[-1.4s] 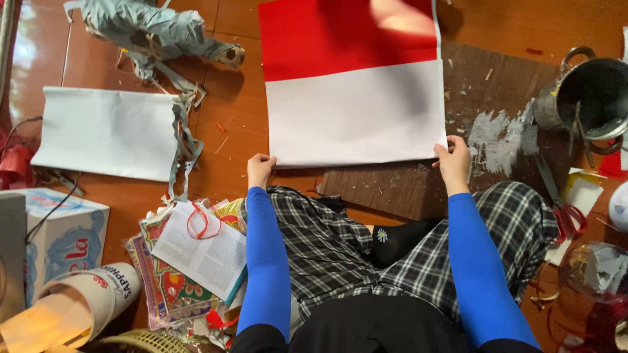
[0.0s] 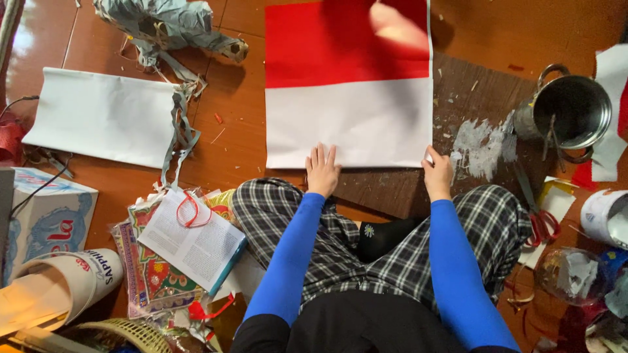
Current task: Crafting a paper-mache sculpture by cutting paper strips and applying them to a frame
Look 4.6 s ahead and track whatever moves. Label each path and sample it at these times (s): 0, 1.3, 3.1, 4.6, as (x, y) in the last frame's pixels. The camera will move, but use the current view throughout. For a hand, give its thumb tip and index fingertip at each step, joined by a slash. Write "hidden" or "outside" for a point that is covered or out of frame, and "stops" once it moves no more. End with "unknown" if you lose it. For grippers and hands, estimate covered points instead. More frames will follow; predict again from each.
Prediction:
large red and white paper sheet: (348, 83) (348, 89) (348, 85) (349, 123)
left hand: (335, 164)/(333, 144) (297, 180)/(285, 150) (370, 120)/(371, 95) (274, 158)/(261, 145)
right hand: (421, 162)/(427, 145) (409, 103)/(411, 102) unknown

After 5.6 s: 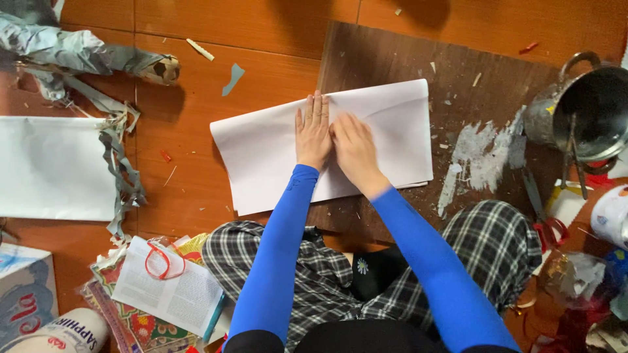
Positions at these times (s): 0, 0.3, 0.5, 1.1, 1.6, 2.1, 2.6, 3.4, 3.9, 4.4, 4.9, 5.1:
large red and white paper sheet: (324, 145) (322, 146) (321, 139) (328, 140) (316, 138) (325, 129) (320, 132) (353, 141) (366, 134) (344, 120) (367, 121) (369, 122)
left hand: (334, 125)/(325, 98) (326, 126)/(325, 102) (329, 120)/(322, 96) (328, 122)/(317, 98) (235, 136)/(219, 112) (233, 139)/(210, 126) (252, 179)/(240, 162) (279, 179)/(277, 165) (292, 173)/(288, 168) (248, 151)/(249, 150) (279, 155)/(280, 152) (275, 152)/(264, 170)
right hand: (338, 136)/(338, 116) (317, 116)/(316, 94) (317, 113)/(318, 90) (317, 116)/(319, 91) (375, 88)/(389, 64) (367, 149)/(375, 125) (364, 154)/(369, 130) (524, 347)/(524, 343) (515, 339)/(514, 333) (476, 268)/(485, 259) (442, 343)/(469, 337) outside

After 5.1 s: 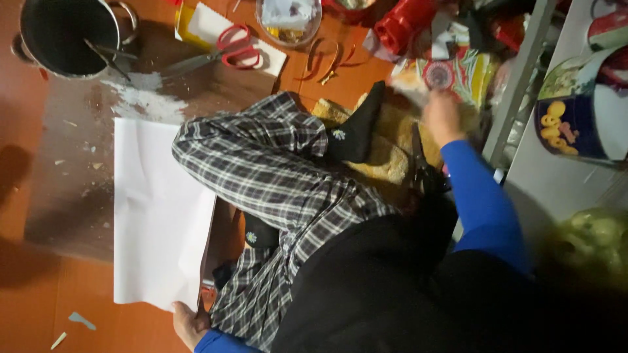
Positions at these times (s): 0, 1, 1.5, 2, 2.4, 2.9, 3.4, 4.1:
large red and white paper sheet: (160, 214) (138, 271) (148, 258) (135, 270) (120, 283) (91, 307) (81, 307) (77, 317)
black-handled pinking shears: (420, 165) hidden hidden hidden (314, 125) (234, 296) (215, 303) (207, 299)
plastic packet of yellow and red decorative paper: (446, 80) (432, 112) stops
left hand: (170, 305)/(182, 318) (202, 286)/(210, 286) (200, 279)/(202, 275) (207, 285)/(207, 282) (209, 288)/(215, 283) (215, 279)/(205, 284) (209, 287)/(198, 293) (211, 287)/(196, 294)
right hand: (432, 106)/(432, 100) (440, 174)/(456, 152) unknown

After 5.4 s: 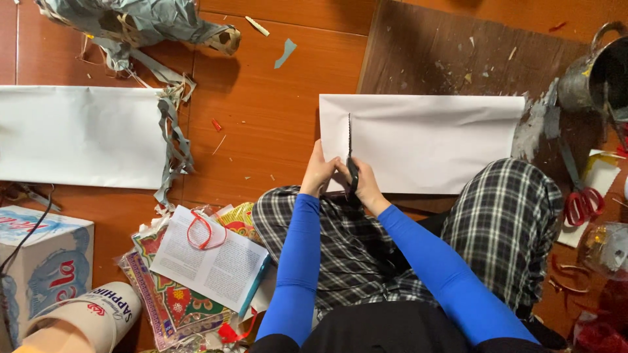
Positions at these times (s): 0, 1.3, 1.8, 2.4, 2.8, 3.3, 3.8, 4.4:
large red and white paper sheet: (417, 143) (381, 179) (381, 179) (429, 159) (439, 165) (432, 162) (434, 156) (427, 169)
black-handled pinking shears: (350, 162) (336, 136) (380, 248) (367, 232) (364, 234) (362, 228) (361, 201) (363, 193)
folded zigzag-edged paper strip: hidden (308, 143) (190, 184) (199, 193) stops
left hand: (340, 161)/(329, 138) (317, 148)/(300, 127) (229, 170)/(199, 155) (332, 180)/(314, 174) (338, 187)/(325, 178) (351, 194)/(336, 181) (350, 190)/(334, 172) (353, 190)/(337, 162)
right hand: (331, 162)/(341, 174) (324, 148)/(340, 120) (380, 263)/(378, 230) (364, 239)/(362, 221) (359, 243)/(357, 220) (347, 234)/(355, 208) (347, 211)/(357, 184) (346, 202)/(357, 175)

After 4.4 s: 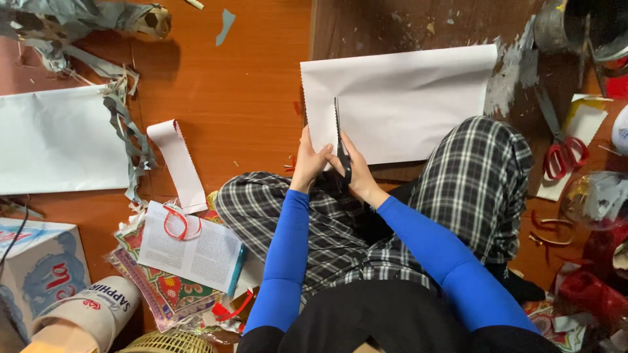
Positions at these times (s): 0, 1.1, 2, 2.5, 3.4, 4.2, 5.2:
large red and white paper sheet: (394, 108) (394, 93) (388, 111) (388, 111) (382, 114) stops
black-handled pinking shears: (341, 147) (343, 106) (370, 156) (364, 165) (344, 184) (347, 188) (345, 131)
folded zigzag-edged paper strip: hidden (328, 109) (176, 149) (177, 178) stops
left hand: (335, 148)/(316, 120) (342, 138)/(320, 111) (199, 169)/(165, 149) (341, 135)/(330, 129) (341, 158)/(326, 142) (338, 157)/(324, 147) (338, 149)/(318, 119)
right hand: (322, 157)/(334, 130) (326, 113)/(340, 82) (366, 174)/(367, 137) (363, 179)/(364, 150) (336, 189)/(346, 172) (335, 200)/(341, 173) (330, 135)/(340, 113)

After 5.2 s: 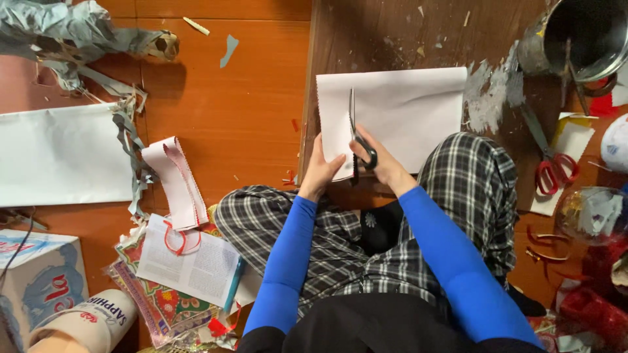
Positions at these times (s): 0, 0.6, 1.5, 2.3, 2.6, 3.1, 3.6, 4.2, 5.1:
large red and white paper sheet: (391, 120) (398, 115) (411, 118) (404, 130) (408, 131) (399, 126) (403, 130) (403, 128) (405, 135)
black-handled pinking shears: (355, 137) (352, 115) (363, 113) (405, 169) (403, 174) (377, 215) (375, 200) (372, 185) (375, 151)
folded zigzag-edged paper strip: hidden (335, 123) (285, 112) (184, 200) stops
left hand: (347, 156)/(327, 127) (349, 156)/(331, 128) (291, 139)/(270, 113) (357, 153)/(347, 149) (377, 163)/(360, 144) (364, 164)/(349, 145) (366, 171)/(351, 152) (369, 161)/(342, 137) (363, 166)/(354, 136)
right hand: (341, 140)/(350, 120) (336, 124)/(350, 101) (345, 125)/(358, 93) (400, 178)/(405, 153) (397, 181)/(403, 155) (372, 217)/(378, 199) (364, 207)/(373, 184) (354, 194)/(368, 168) (360, 156)/(375, 131)

